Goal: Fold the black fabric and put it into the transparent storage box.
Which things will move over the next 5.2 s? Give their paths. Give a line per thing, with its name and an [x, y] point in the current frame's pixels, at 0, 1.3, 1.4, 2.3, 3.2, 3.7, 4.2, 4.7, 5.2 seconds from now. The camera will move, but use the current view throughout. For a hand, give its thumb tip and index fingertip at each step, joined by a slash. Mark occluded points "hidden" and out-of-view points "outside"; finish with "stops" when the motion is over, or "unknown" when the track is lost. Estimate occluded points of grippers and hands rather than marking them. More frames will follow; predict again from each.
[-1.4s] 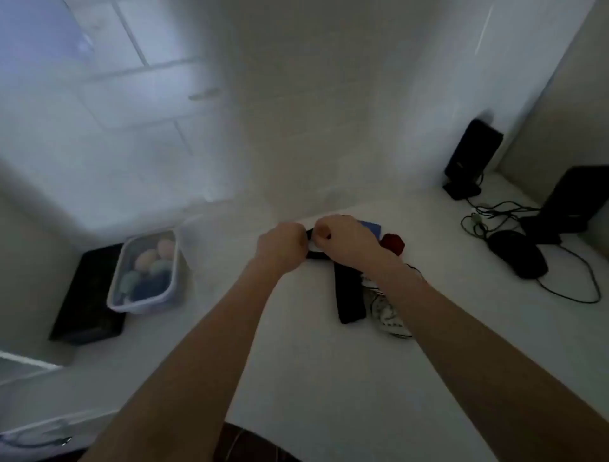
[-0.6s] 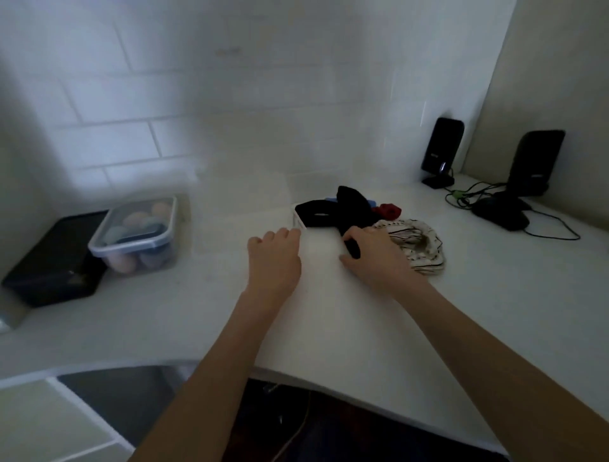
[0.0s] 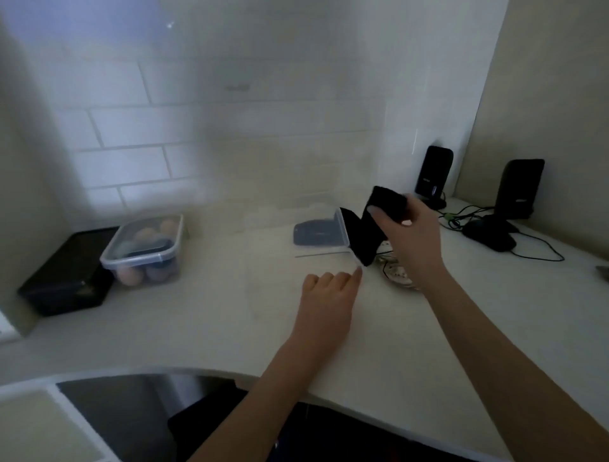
transparent storage box with hinged lid: [297, 271] [340, 269] stops
black fabric band: [377, 221] [323, 211] [324, 209] [322, 227] [309, 236] [321, 219] [322, 222] stops
left hand: [338, 301]/[355, 279] [330, 220]/[338, 212] [330, 222]/[337, 211] [317, 205]/[329, 210] [306, 201]/[320, 207] [319, 215]/[328, 210] [318, 214]/[328, 207] [324, 208]/[332, 211] [323, 203]/[334, 205]
right hand: [372, 205]/[379, 205] [326, 203]/[323, 195] [327, 200]/[325, 194] [322, 232]/[318, 222] [314, 254]/[304, 241] [325, 204]/[327, 216] [321, 206]/[330, 220] [323, 215]/[335, 221] [315, 226]/[320, 236]

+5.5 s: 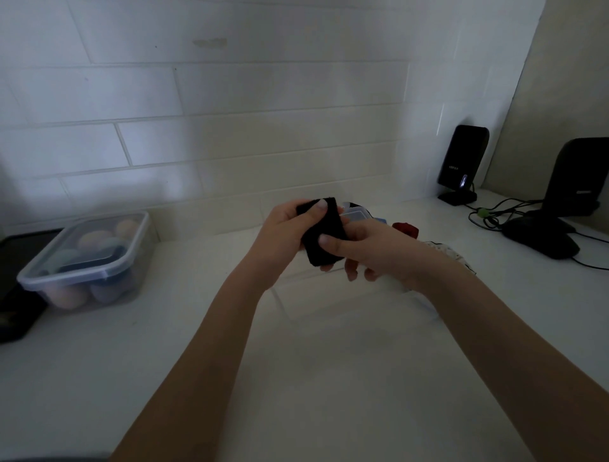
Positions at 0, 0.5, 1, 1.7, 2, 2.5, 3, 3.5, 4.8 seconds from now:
black fabric band: [323, 231] [332, 299] [314, 334] [311, 338] [311, 336] [311, 330] stops
black fabric band: hidden [355, 220] [355, 220] [355, 220] [355, 220] [355, 220] [355, 220] [382, 209] [346, 203]
left hand: [323, 202]/[342, 210] [324, 263]/[328, 254] [315, 267]/[327, 272] [306, 260]/[322, 276] [308, 263]/[325, 279] [305, 268]/[317, 256] [298, 259]/[307, 252] [303, 260]/[312, 255] [361, 198]/[355, 190]
right hand: [315, 235]/[317, 250] [323, 293]/[327, 305] [299, 323]/[329, 325] [301, 335]/[297, 311] [300, 336]/[286, 299] [311, 314]/[308, 308] [376, 201]/[381, 214] [391, 211]/[395, 213] [354, 161]/[349, 157]

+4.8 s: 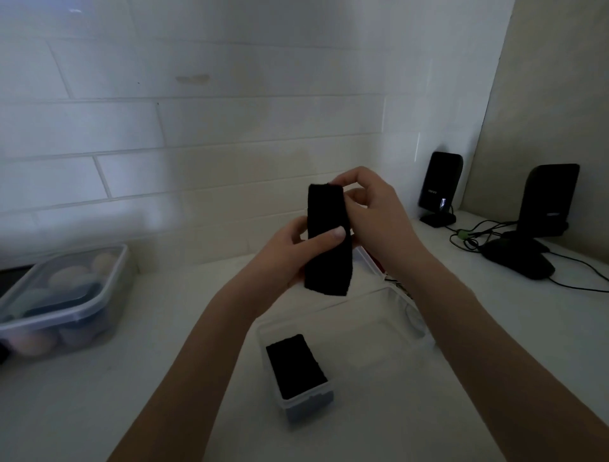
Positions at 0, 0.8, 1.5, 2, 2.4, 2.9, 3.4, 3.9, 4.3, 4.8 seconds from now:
black fabric band: [328, 240] [315, 222] [331, 223] [339, 225] [329, 206] [287, 252] [292, 268] [317, 257] [284, 239] [283, 224]
left hand: [343, 232]/[338, 220] [319, 217]/[336, 219] [333, 253]/[342, 232] [323, 244]/[325, 231] [299, 214]/[290, 223] [297, 225]/[328, 223] [303, 223]/[320, 224] [324, 243]/[339, 241] [283, 213]/[303, 217] [291, 217]/[302, 200]
right hand: [336, 193]/[331, 189] [314, 200]/[329, 227] [335, 189]/[329, 178] [350, 173]/[348, 185] [329, 179]/[336, 181] [273, 270]/[265, 249] [303, 200]/[305, 202] [321, 199]/[325, 200] [315, 258]/[277, 226] [295, 240]/[299, 241]

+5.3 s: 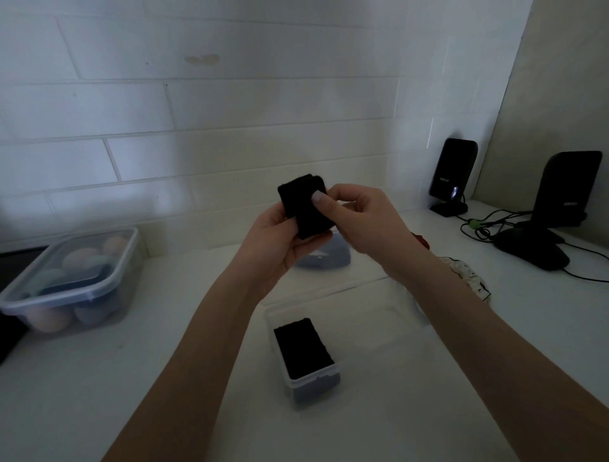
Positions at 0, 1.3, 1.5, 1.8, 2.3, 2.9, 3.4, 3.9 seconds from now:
black fabric band: [307, 205] [311, 215] [316, 220] [316, 218] [321, 223] [324, 221] [329, 224] [351, 322]
left hand: [307, 216]/[320, 199] [326, 234]/[335, 208] [330, 236]/[340, 217] [334, 222]/[346, 224] [339, 224]/[339, 244] [336, 220]/[327, 249] [323, 210]/[318, 248] [307, 208]/[294, 247]
right hand: [314, 193]/[325, 215] [306, 209]/[299, 200] [305, 207]/[297, 204] [307, 203]/[297, 197] [312, 198]/[298, 197] [313, 199]/[298, 195] [321, 190]/[304, 196] [336, 298]/[325, 295]

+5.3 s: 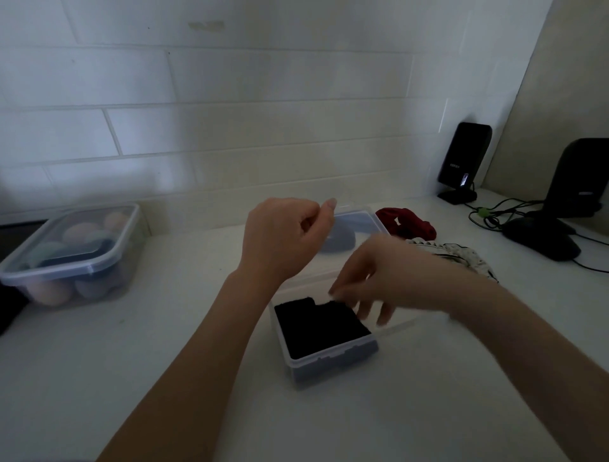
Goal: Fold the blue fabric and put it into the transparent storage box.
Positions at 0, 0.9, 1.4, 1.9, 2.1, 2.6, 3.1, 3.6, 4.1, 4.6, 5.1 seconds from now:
black fabric band: [334, 237] [334, 237] [373, 191] [355, 167] [348, 187] [342, 185] [352, 197] [342, 198] [345, 198] [343, 198] [330, 201]
left hand: [329, 197]/[302, 235] [329, 198]/[299, 230] [332, 200]/[297, 230] [367, 214]/[341, 166] [343, 192]/[352, 190] [336, 187]/[344, 186] [331, 188]/[332, 170] [315, 176]/[325, 178] [327, 179]/[323, 175] [338, 192]/[338, 172] [322, 171]/[312, 156]
right hand: [332, 294]/[328, 297] [367, 241]/[360, 226] [391, 188]/[392, 192] [343, 139]/[363, 157] [340, 150]/[336, 150] [329, 171]/[328, 180] [320, 191]/[324, 174] [326, 188]/[331, 183] [329, 176]/[338, 179] [342, 165]/[311, 191] [320, 211]/[318, 212]

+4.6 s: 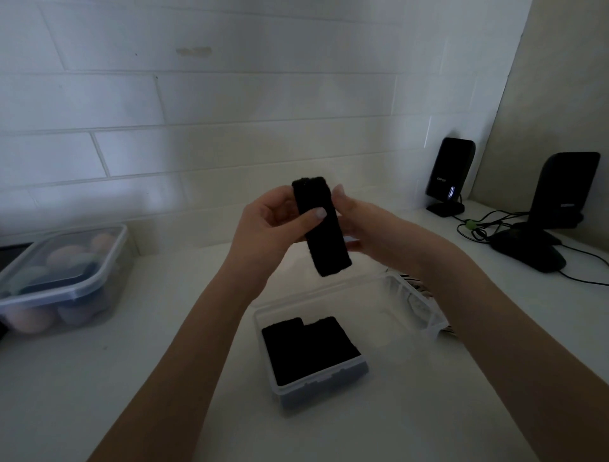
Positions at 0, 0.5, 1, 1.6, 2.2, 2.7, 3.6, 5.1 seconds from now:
black fabric band: [322, 226] [311, 227] [299, 217] [273, 227] [269, 216] [294, 200] [303, 206] [377, 297]
left hand: [323, 213]/[323, 192] [308, 192]/[298, 177] [298, 209]/[273, 187] [264, 186]/[286, 184] [277, 195]/[284, 182] [296, 203]/[313, 192] [308, 223]/[324, 204] [306, 197]/[331, 215]
right hand: [326, 187]/[298, 211] [307, 231]/[305, 231] [304, 244]/[306, 225] [286, 264]/[288, 242] [289, 239]/[279, 226] [301, 201]/[307, 213] [309, 201]/[321, 223] [364, 277]/[359, 266]

